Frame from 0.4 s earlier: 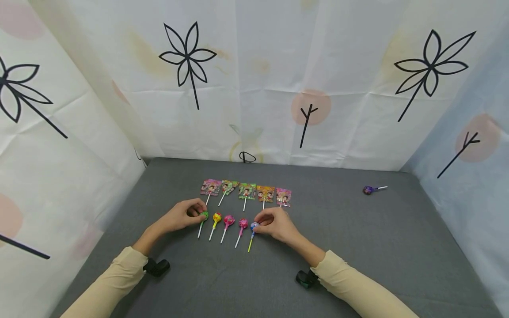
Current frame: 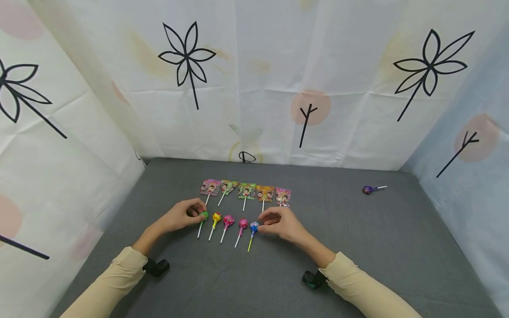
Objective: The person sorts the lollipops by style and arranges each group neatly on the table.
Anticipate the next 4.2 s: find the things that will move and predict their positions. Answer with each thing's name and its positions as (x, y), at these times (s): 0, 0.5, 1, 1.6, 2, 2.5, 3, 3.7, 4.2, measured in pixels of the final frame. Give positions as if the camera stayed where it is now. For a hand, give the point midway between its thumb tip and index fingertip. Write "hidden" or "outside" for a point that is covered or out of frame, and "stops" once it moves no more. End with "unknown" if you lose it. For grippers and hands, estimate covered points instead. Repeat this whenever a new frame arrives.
right hand: (258, 226) (282, 219) (320, 217) (358, 205) (369, 192) (368, 184) (366, 187) stops

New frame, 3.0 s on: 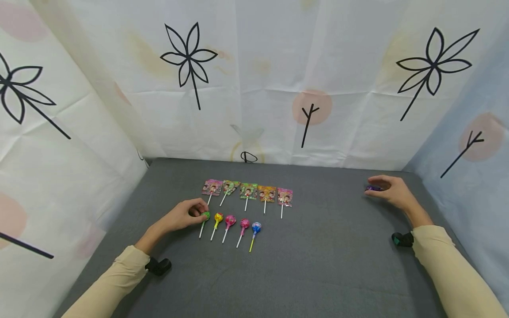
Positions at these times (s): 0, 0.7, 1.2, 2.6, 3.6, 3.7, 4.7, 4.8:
purple round lollipop with white stick: (373, 188) (373, 189) (370, 190) (357, 206) (315, 216) (313, 217) (279, 233) (275, 234)
right hand: (368, 187) (369, 190) (366, 188) (358, 201) (317, 214) (314, 215) (279, 230) (275, 230)

